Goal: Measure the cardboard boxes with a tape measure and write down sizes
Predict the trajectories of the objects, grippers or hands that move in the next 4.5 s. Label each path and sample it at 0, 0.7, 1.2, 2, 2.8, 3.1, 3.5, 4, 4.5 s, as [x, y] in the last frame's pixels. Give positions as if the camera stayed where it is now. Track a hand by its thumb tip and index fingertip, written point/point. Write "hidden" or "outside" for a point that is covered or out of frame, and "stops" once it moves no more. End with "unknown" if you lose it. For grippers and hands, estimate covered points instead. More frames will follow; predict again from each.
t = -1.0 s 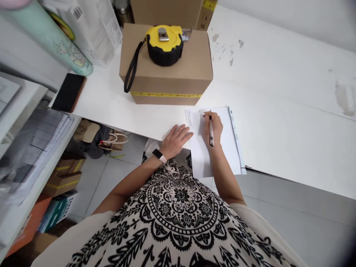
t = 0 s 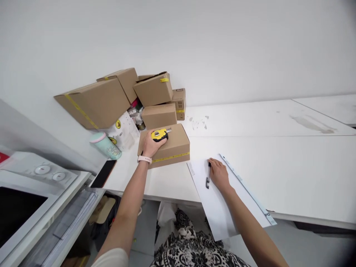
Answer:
yellow and black tape measure: [159, 136] [134, 165] [155, 166] [117, 157] [106, 151] [105, 152] [103, 153] [106, 153] [125, 147]
left hand: [166, 139]/[156, 130] [127, 169]/[134, 159] [155, 170]/[153, 154] [116, 153]/[116, 154] [103, 146]/[102, 149] unknown
right hand: [213, 167]/[207, 161] [193, 155]/[192, 146] [176, 155]/[175, 158] [208, 115]/[212, 121] [188, 129]/[192, 133] [186, 132]/[185, 134] [185, 135]/[183, 130] [185, 137]/[182, 132] [184, 138]/[180, 134]

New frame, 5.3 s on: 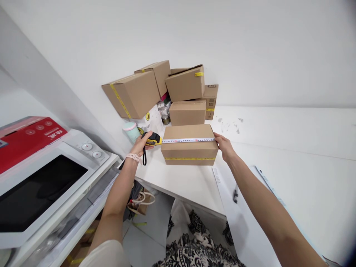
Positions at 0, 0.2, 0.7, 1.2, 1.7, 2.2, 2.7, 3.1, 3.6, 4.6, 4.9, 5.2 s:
yellow and black tape measure: [152, 139] [152, 138] [152, 138] [151, 137] [148, 139] [146, 139] [186, 202] [209, 185] [210, 179] [166, 169] [162, 157] [155, 148]
left hand: [153, 131]/[151, 136] [153, 131]/[152, 136] [153, 130]/[152, 134] [151, 130]/[150, 134] [147, 131]/[147, 135] [146, 133]/[143, 135] [182, 194]/[190, 194] [210, 177]/[215, 179] [211, 171]/[217, 178] [174, 179]/[164, 158] [165, 163]/[163, 151] [154, 155]/[155, 139]
right hand: [215, 139]/[211, 133] [214, 139]/[212, 133] [214, 138]/[212, 134] [212, 135]/[211, 132] [207, 136]/[209, 133] [210, 136]/[212, 137] [198, 123]/[198, 123] [195, 121]/[195, 122] [195, 122]/[195, 124] [216, 138]/[215, 139] [212, 146]/[210, 147] [217, 133]/[218, 132]

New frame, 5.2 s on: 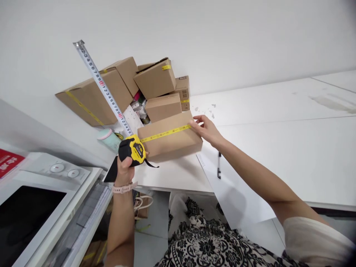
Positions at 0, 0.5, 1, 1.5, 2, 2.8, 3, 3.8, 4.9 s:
yellow and black tape measure: [132, 151] [180, 204] [203, 219] [207, 210] [199, 172] [202, 171] [202, 170] [181, 187] [187, 182]
cardboard box with yellow tape: [170, 137] [170, 151] stops
left hand: [132, 158]/[132, 142] [168, 202]/[181, 186] [200, 211]/[218, 216] [209, 205]/[213, 199] [205, 167]/[203, 165] [204, 167]/[202, 160] [204, 166]/[204, 160] [182, 204]/[175, 166] [189, 192]/[192, 168]
right hand: [190, 123]/[192, 122] [193, 113]/[189, 110] [185, 124]/[182, 126] [185, 125]/[183, 128] [184, 125]/[184, 128] [182, 125]/[182, 129] [182, 125]/[183, 129] [203, 113]/[197, 114] [229, 140]/[213, 141]

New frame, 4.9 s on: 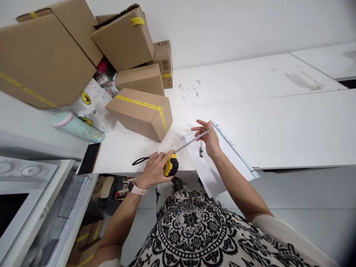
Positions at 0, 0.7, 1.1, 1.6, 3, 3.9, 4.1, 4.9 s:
yellow and black tape measure: [170, 165] [165, 161] [164, 153] [164, 146] [161, 147] stops
black and clear pen: [201, 148] [201, 148] [202, 146] [203, 143] [202, 137] stops
left hand: [172, 174]/[174, 151] [167, 169]/[167, 147] [165, 160]/[163, 141] [168, 152]/[162, 136] [190, 170]/[191, 154] stops
right hand: [211, 119]/[196, 122] [194, 129]/[189, 137] [197, 135]/[200, 135] [203, 136]/[199, 135] [189, 143]/[193, 145] stops

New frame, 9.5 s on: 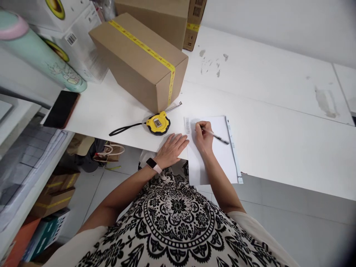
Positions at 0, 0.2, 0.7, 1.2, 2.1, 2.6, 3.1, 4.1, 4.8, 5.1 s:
yellow and black tape measure: [159, 124] [159, 124] [160, 124] [100, 101] [74, 36] [69, 10] [66, 41] [85, 106] [126, 84] [73, 88]
cardboard box with yellow tape: [141, 62] [141, 62] [141, 62] [141, 62] [148, 72] [147, 69] [155, 77] [157, 114] [154, 114] [154, 114]
black and clear pen: [214, 135] [199, 136] [194, 141] [197, 152] stops
left hand: [180, 155]/[189, 141] [183, 157]/[189, 143] [166, 133]/[156, 114] [94, 114]/[95, 89] [41, 12]/[59, 10] outside [17, 16]/[55, 13] [64, 100]/[89, 95] [127, 63]/[139, 80] [62, 64]/[83, 83]
right hand: [198, 125]/[197, 126] [202, 130]/[195, 122] [189, 123]/[189, 113] [176, 103]/[187, 87] [175, 100]/[183, 91] [180, 101]/[186, 91] [192, 94]/[195, 79] [202, 100]/[200, 90] [219, 98]/[215, 95] [194, 101]/[193, 96]

